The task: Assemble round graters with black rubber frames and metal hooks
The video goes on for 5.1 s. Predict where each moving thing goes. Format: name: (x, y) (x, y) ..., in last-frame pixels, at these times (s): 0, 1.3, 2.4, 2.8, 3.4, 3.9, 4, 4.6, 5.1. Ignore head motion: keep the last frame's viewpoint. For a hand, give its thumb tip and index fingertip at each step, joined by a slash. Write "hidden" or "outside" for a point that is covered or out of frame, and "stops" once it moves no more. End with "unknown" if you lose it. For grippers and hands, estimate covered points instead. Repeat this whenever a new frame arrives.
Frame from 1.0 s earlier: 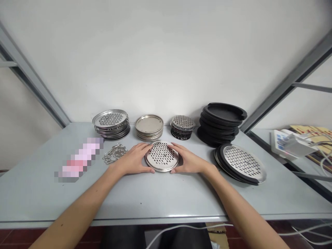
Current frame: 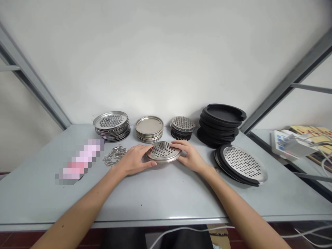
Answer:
silver perforated round grater lid: (164, 151) (169, 138) (171, 148) (171, 149) (170, 149) (171, 145) (172, 143) (177, 139) (175, 140)
left hand: (157, 163)/(155, 146) (154, 150)/(152, 137) (158, 158)/(157, 144) (158, 158)/(158, 145) (158, 161)/(161, 147) (156, 158)/(162, 143) (156, 156)/(161, 140) (151, 149)/(156, 147) (148, 147)/(152, 145)
right hand: (174, 154)/(169, 146) (178, 143)/(177, 143) (181, 144)/(177, 142) (180, 146)/(176, 142) (179, 145)/(175, 144) (181, 142)/(179, 142) (182, 141)/(181, 140) (187, 135)/(184, 136) (185, 137)/(183, 138)

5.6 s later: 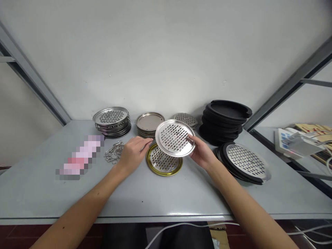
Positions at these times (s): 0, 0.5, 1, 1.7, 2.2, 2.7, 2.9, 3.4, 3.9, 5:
left hand: (150, 144)/(154, 141) (149, 143)/(153, 140) (149, 143)/(152, 141) (146, 142)/(151, 138) (147, 141)/(149, 140) (149, 143)/(150, 141) (149, 143)/(150, 142) (149, 143)/(150, 142) (149, 144)/(150, 143) (144, 135)/(148, 136)

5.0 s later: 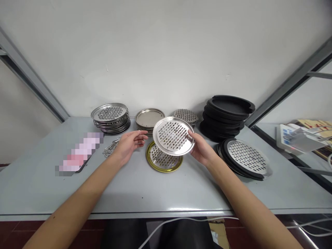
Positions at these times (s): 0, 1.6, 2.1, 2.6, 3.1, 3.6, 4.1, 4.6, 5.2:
silver perforated round grater lid: (174, 136) (166, 132) (163, 135) (164, 136) (166, 143) (165, 151) (165, 153) (165, 153) (166, 148)
left hand: (143, 132)/(147, 132) (151, 137)/(154, 129) unknown
right hand: (186, 131)/(182, 131) (183, 138)/(177, 130) (181, 141)/(174, 133) (180, 143)/(175, 136) (180, 152)/(172, 139) (181, 158)/(172, 138) (181, 164)/(172, 139) (176, 172)/(170, 139) (174, 169)/(172, 137)

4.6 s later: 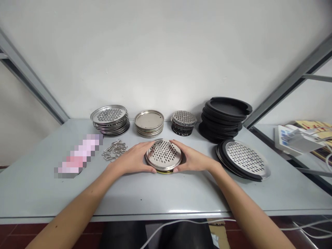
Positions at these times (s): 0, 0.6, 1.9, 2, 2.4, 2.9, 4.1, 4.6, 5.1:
silver perforated round grater lid: (164, 154) (164, 149) (165, 150) (165, 150) (165, 150) (165, 150) (167, 144) stops
gold-rimmed round grater base with red underside: (164, 172) hidden hidden hidden hidden hidden (167, 154) stops
left hand: (156, 173)/(160, 141) (156, 163)/(154, 134) (156, 162)/(157, 143) (156, 162)/(156, 144) (156, 162)/(155, 145) (155, 163)/(155, 147) (155, 152)/(155, 140) (156, 156)/(156, 141) (151, 151)/(155, 141)

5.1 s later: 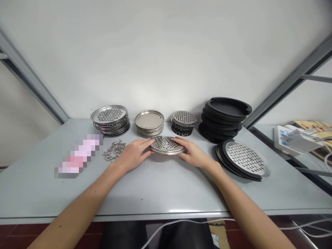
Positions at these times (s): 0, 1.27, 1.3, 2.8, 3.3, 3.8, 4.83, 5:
gold-rimmed round grater base with red underside: (167, 154) (166, 151) (166, 151) (165, 152) (168, 152) (166, 148) (169, 146) (169, 151)
left hand: (152, 151)/(156, 141) (150, 148)/(157, 141) (150, 148)/(157, 141) (154, 151)/(159, 139) (156, 152)/(164, 144) (154, 148)/(158, 137) (155, 148)/(157, 136) (157, 153)/(162, 141)
right hand: (177, 152)/(170, 139) (177, 148)/(173, 138) stops

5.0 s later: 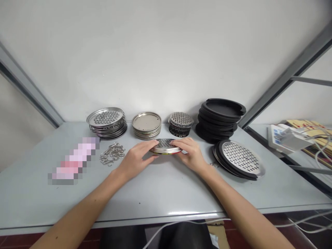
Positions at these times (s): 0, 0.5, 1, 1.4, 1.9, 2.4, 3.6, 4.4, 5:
silver perforated round grater lid: (166, 145) (164, 134) (165, 138) (163, 145) (162, 143) (162, 144) (163, 142) (161, 146) (161, 148)
gold-rimmed round grater base with red underside: (166, 153) (164, 141) (165, 140) (163, 152) (162, 147) (162, 149) (163, 149) hidden hidden
left hand: (154, 155)/(159, 143) (150, 146)/(152, 139) (151, 147)/(150, 135) (151, 152)/(156, 142) (150, 149)/(153, 140) (149, 151)/(155, 140) (149, 150)/(156, 142) (153, 159)/(153, 141) (154, 162)/(153, 142)
right hand: (175, 149)/(170, 145) (177, 143)/(176, 135) (180, 142)/(178, 136) (174, 149)/(168, 146) (177, 145)/(173, 139) (176, 146)/(172, 141) (175, 146)/(172, 138) (175, 148)/(171, 140) (177, 152)/(169, 141)

